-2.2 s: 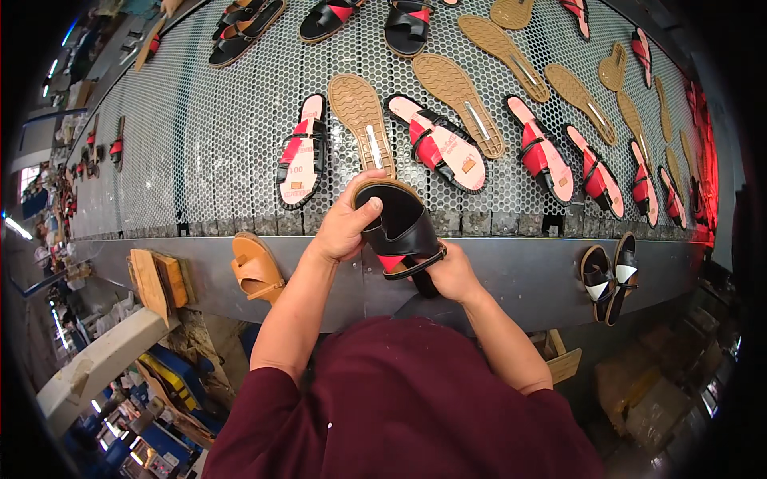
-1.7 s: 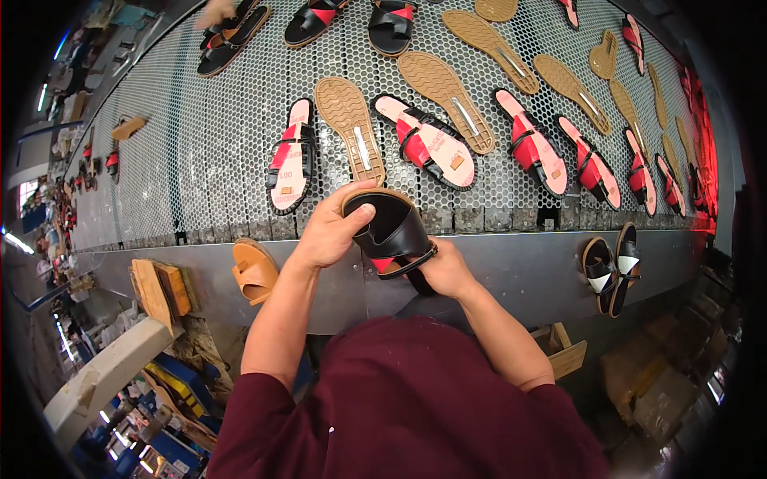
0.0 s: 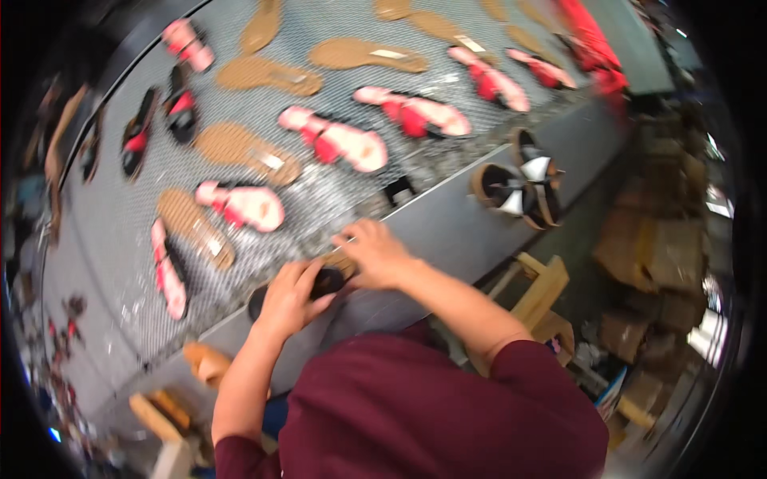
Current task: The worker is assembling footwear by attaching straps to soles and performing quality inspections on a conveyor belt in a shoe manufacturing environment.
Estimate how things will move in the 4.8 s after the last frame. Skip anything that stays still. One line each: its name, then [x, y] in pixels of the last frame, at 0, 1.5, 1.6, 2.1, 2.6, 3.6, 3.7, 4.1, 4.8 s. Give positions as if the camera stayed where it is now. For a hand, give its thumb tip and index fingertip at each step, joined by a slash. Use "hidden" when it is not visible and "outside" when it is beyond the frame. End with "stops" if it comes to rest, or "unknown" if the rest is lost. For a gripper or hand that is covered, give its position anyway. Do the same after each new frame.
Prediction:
black and red sandal with tan sole: [306, 285] [328, 274] [324, 279] [339, 271] [314, 242] [352, 156] [365, 108] [328, 7] [328, 7]
black and red sandal upper: [168, 269] [168, 269] [168, 269] [168, 269] [168, 269] [168, 269] [168, 269] [157, 295] [394, 263]
left hand: [327, 298]/[320, 261] [329, 293]/[302, 251] [326, 291]/[308, 257] [335, 262]/[321, 247] [273, 232]/[291, 227] [289, 269]/[259, 254] [229, 285]/[194, 268] [162, 326]/[157, 318] [186, 196]/[162, 201]
right hand: [349, 277]/[338, 240] [332, 271]/[330, 250] [331, 266]/[329, 247] [338, 234]/[341, 220] [354, 290]/[338, 278] [380, 208]/[370, 190] [383, 147]/[374, 132] [285, 116]/[283, 68] [422, 276]/[421, 275]

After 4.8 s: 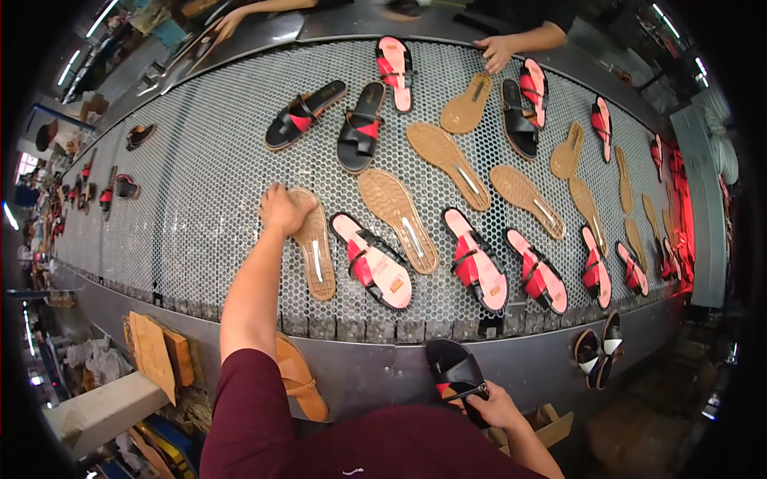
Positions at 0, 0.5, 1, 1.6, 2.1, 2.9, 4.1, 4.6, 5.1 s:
black and red sandal upper: [457, 377] [475, 359] [471, 348] [463, 348] [460, 351] [465, 359] [508, 368] [514, 365] [509, 332]
tan rubber sole: [313, 243] [283, 276] [436, 333] [451, 340] [452, 344] [460, 352] [505, 365] [512, 365] [509, 332]
left hand: [309, 202]/[281, 186] [233, 244]/[238, 236] [427, 309]/[433, 289] [454, 321]/[450, 298] [450, 327]/[447, 305] [448, 366]/[449, 339] [503, 383]/[516, 350] [510, 369]/[509, 329] [502, 314]/[505, 315]
right hand: [469, 396]/[467, 395] [481, 379]/[475, 378] [479, 365]/[472, 370] [467, 361]/[460, 367] [467, 363]/[461, 367] [487, 361]/[486, 362] [517, 381]/[525, 344] [540, 352]/[539, 338] [516, 381]/[506, 359]

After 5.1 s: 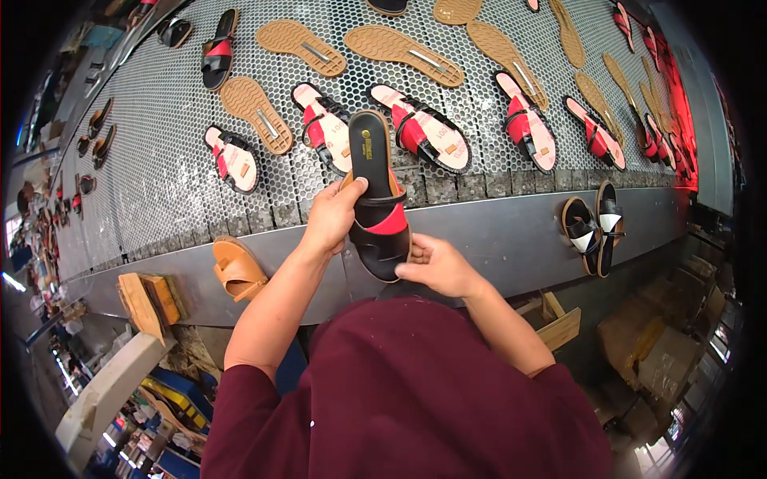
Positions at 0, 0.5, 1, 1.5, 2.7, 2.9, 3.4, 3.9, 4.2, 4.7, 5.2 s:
black and red sandal upper: [378, 200] [399, 181] [525, 69] [512, 12] stops
tan rubber sole: [380, 200] [400, 181] [525, 71] [512, 16] stops
black and red sandal upper: [231, 157] [231, 157] [231, 157] [217, 172] [472, 221] [479, 204] [435, 207] [439, 209] [432, 215] [437, 222] [447, 220]
tan rubber sole: [256, 114] [256, 114] [256, 114] [256, 114] [245, 191] [371, 203] [420, 200] [426, 205] [422, 212] [431, 217] [434, 220]
left hand: [363, 179]/[376, 181] [399, 248]/[402, 248] [298, 198]/[264, 168] [197, 185]/[203, 171] [184, 171]/[192, 150] [319, 169]/[327, 150] [423, 175]/[411, 146] [421, 173]/[418, 155] [413, 185]/[409, 164] [414, 196]/[407, 192] [480, 245]/[494, 208]
right hand: [402, 263]/[393, 235] [420, 238]/[407, 236] [534, 113]/[529, 102] [427, 113]/[434, 49] [485, 248]/[481, 248] [489, 233]/[482, 235] [451, 230]/[445, 235] [453, 226]/[448, 234] [450, 230]/[448, 239] [476, 229]/[478, 233] [488, 227]/[481, 222]

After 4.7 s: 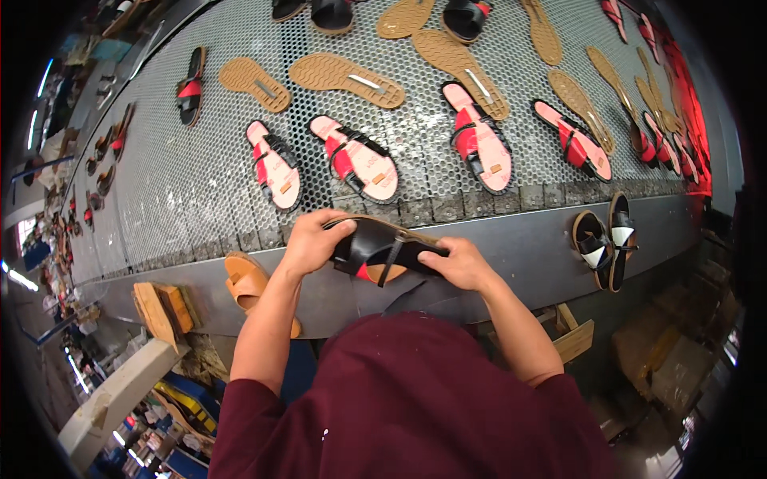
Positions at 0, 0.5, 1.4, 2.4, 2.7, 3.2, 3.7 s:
black and red sandal upper: [381, 249] [391, 247] [426, 257] [445, 247] [436, 207] [442, 187] [495, 153]
tan rubber sole: [383, 242] [392, 245] [430, 255] [447, 247] [440, 207] [443, 187] [496, 153]
left hand: [351, 226]/[349, 221] [428, 272]/[442, 234] [438, 280]/[444, 234] [458, 239]/[450, 223] [435, 174]/[438, 188] [435, 242]/[441, 234] [480, 234]/[469, 210]
right hand: [423, 256]/[430, 259] [438, 254]/[435, 247] [446, 289]/[457, 227] [485, 222]/[492, 190] [456, 275]/[447, 247] [480, 247]/[466, 251] [515, 211]/[509, 208]

